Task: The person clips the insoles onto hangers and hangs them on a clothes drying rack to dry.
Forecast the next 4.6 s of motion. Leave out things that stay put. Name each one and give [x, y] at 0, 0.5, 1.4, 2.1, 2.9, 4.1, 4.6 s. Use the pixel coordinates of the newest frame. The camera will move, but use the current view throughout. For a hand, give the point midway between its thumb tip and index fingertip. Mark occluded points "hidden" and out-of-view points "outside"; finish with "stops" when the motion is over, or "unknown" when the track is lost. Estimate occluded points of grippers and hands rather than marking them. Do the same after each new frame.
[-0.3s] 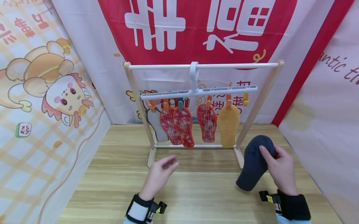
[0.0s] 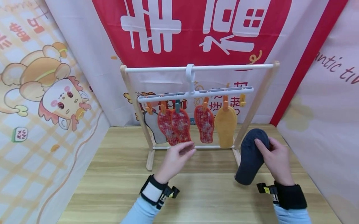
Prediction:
dark gray insole: [251, 156] [253, 149] [254, 143] [252, 143] [248, 143] [246, 142] [246, 138]
left hand: [192, 146] [217, 121] [241, 98] [248, 99] [243, 102] [244, 104] [246, 106]
right hand: [255, 142] [254, 132] [254, 128] [250, 126] [245, 128] [242, 126] [243, 124]

